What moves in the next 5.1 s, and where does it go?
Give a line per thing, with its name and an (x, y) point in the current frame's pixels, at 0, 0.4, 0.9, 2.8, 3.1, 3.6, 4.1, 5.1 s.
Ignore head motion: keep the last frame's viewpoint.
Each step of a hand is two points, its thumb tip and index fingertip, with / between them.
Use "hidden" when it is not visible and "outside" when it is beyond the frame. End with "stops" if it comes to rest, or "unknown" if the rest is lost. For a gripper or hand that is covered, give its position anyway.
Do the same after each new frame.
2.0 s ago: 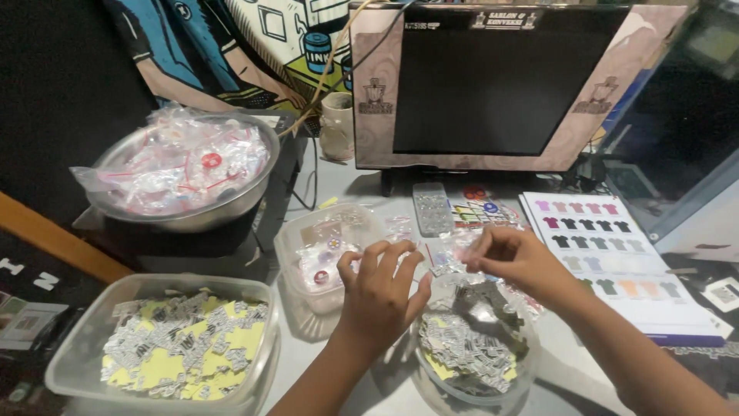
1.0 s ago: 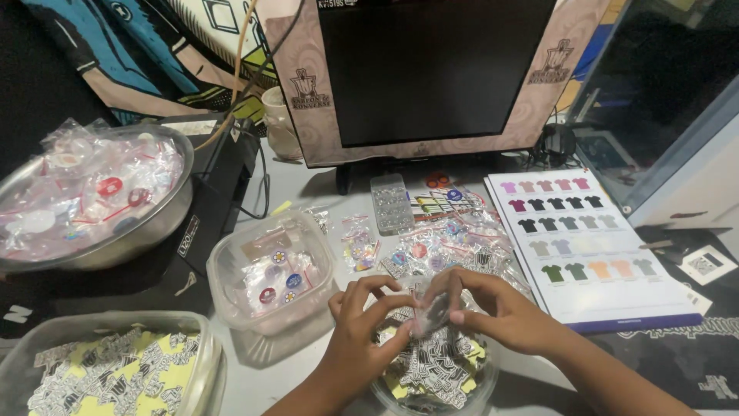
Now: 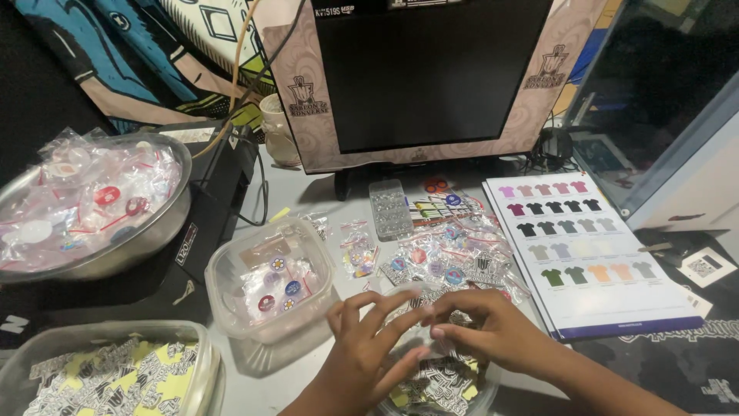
small clear zip bag with red seal: (425, 333) (417, 330) (421, 329) (248, 237) (237, 256) (364, 238) (375, 274) (394, 303)
left hand: (424, 349)/(425, 310) (409, 329)/(404, 328) (440, 349)/(422, 301) (173, 243)/(233, 164) (203, 249)/(203, 198) (375, 252)/(348, 223) (383, 291)/(365, 258) (409, 323)/(401, 284)
right hand: (433, 331)/(428, 326) (430, 324)/(422, 314) (433, 315)/(437, 305) unknown

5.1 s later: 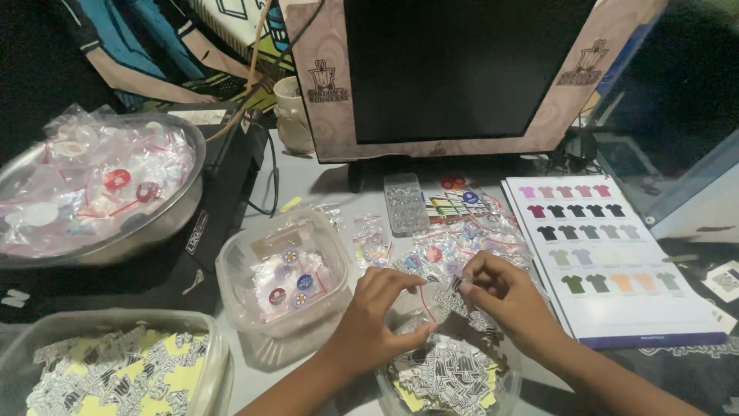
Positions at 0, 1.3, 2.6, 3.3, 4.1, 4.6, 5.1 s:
small clear zip bag with red seal: (417, 305) (430, 319) (423, 309) (423, 309) (433, 318) stops
black-and-white logo sticker: (457, 284) (444, 310) hidden hidden hidden hidden hidden
black-and-white logo sticker: hidden hidden hidden (453, 275) (462, 300) (457, 304) (450, 300)
left hand: (432, 327)/(425, 286) (456, 334)/(443, 292) (442, 328)/(432, 286) (442, 325)/(432, 287) (451, 335)/(442, 291) (456, 341)/(443, 297) (451, 331)/(439, 290)
right hand: (461, 287)/(466, 286) (434, 312)/(450, 317) (445, 346)/(452, 321) (462, 284)/(456, 291) (449, 313)/(469, 323) (443, 314)/(448, 317) (449, 304)/(433, 303)

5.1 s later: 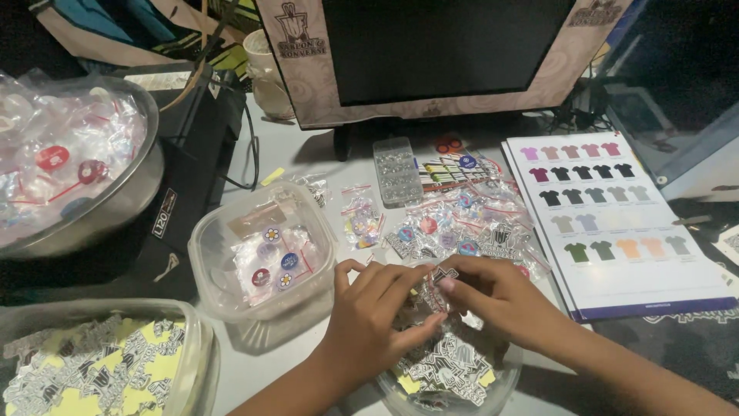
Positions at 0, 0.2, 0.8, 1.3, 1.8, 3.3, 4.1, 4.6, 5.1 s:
small clear zip bag with red seal: (423, 299) (423, 307) (423, 311) (429, 316) (429, 311) (431, 297) (422, 309) (411, 280) (402, 275)
black-and-white logo sticker: (441, 278) (437, 292) (434, 300) hidden hidden hidden hidden hidden hidden
left hand: (442, 313)/(428, 271) (446, 321)/(433, 281) (445, 322)/(434, 282) (451, 332)/(440, 289) (449, 328)/(440, 280) (416, 290)/(421, 275) (442, 325)/(432, 279) (427, 300)/(417, 258) (425, 294)/(406, 242)
right hand: (440, 284)/(424, 281) (438, 301)/(440, 295) (433, 304)/(449, 301) (439, 311)/(449, 303) (438, 303)/(450, 304) (440, 291)/(444, 296) (440, 302)/(430, 298) (444, 302)/(463, 322) (442, 314)/(448, 325)

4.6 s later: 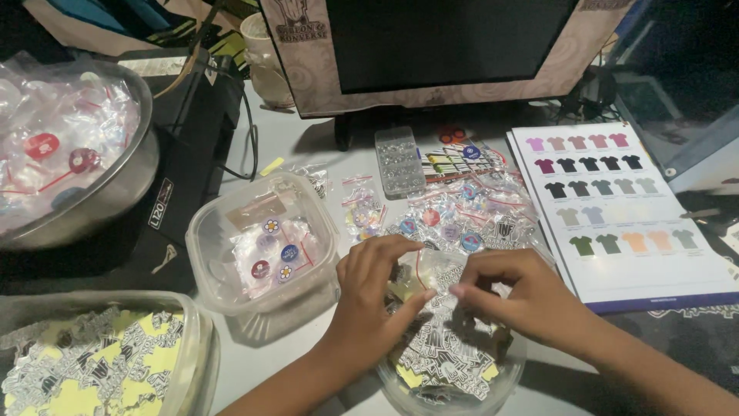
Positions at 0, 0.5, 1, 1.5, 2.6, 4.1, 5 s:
small clear zip bag with red seal: (413, 274) (405, 269) (414, 279) (422, 286) (444, 323) (443, 305) (432, 280)
black-and-white logo sticker: hidden hidden (452, 268) (445, 281) hidden hidden hidden
left hand: (430, 294)/(420, 252) (428, 288)/(409, 234) (438, 303)/(425, 256) (441, 308)/(434, 264) (461, 331)/(464, 293) (425, 295)/(427, 280) (412, 280)/(411, 266)
right hand: (448, 297)/(467, 317) (445, 309)/(451, 319) (460, 265)/(452, 268) (440, 289)/(446, 283) (461, 309)/(472, 303) (451, 291)/(461, 300) (451, 277)/(448, 285)

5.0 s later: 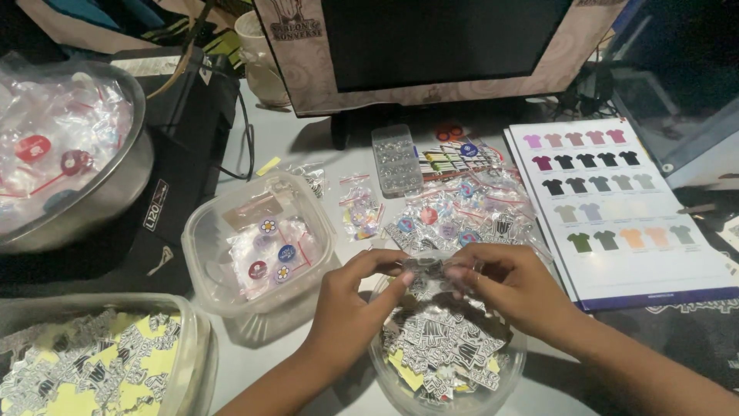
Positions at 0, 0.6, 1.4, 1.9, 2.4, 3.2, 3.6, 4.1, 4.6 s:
small clear zip bag with red seal: (430, 278) (430, 287) (426, 278) (431, 298) (426, 283) (495, 203) hidden hidden hidden
left hand: (409, 278)/(409, 264) (409, 276)/(410, 272) (402, 270)/(405, 273) (412, 279)/(414, 271) (411, 277)/(405, 270) (396, 267)/(396, 263) (364, 257)/(357, 232) (314, 227)/(303, 250) (326, 220)/(301, 251)
right hand: (449, 275)/(446, 283) (446, 294)/(435, 294) (451, 272)/(442, 272) (448, 290)/(450, 295) (445, 285)/(440, 283) (525, 189)/(514, 185) (511, 186)/(515, 162) (513, 198)/(515, 183) (511, 201)/(515, 187)

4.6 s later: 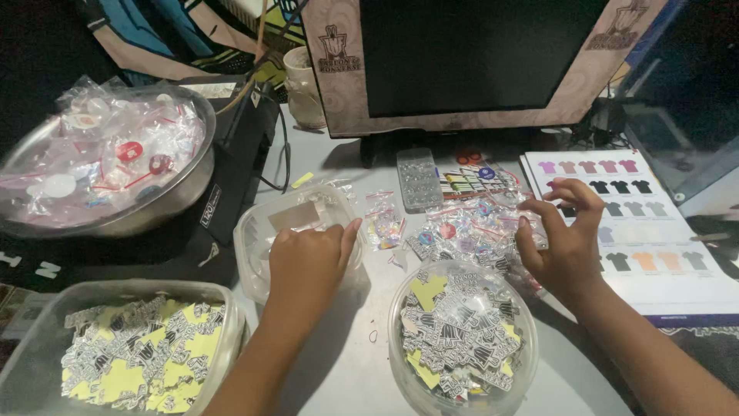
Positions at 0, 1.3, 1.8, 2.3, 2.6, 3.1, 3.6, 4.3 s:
small clear zip bag with red seal: hidden (458, 306) (448, 291) (446, 295) (444, 297) (438, 298) (437, 304) (434, 291)
left hand: (357, 227)/(332, 254) (452, 319)/(446, 270) (451, 318)/(445, 304) (463, 327)/(448, 269) (462, 321)/(446, 274) (456, 318)/(441, 278) (452, 320)/(442, 281) (450, 309)/(440, 272)
right hand: (524, 218)/(529, 205) (472, 288)/(467, 285) (472, 291)/(472, 270) (461, 295)/(464, 283) (461, 297)/(470, 292) (459, 308)/(447, 298) (452, 311)/(442, 300) (451, 322)/(458, 294)

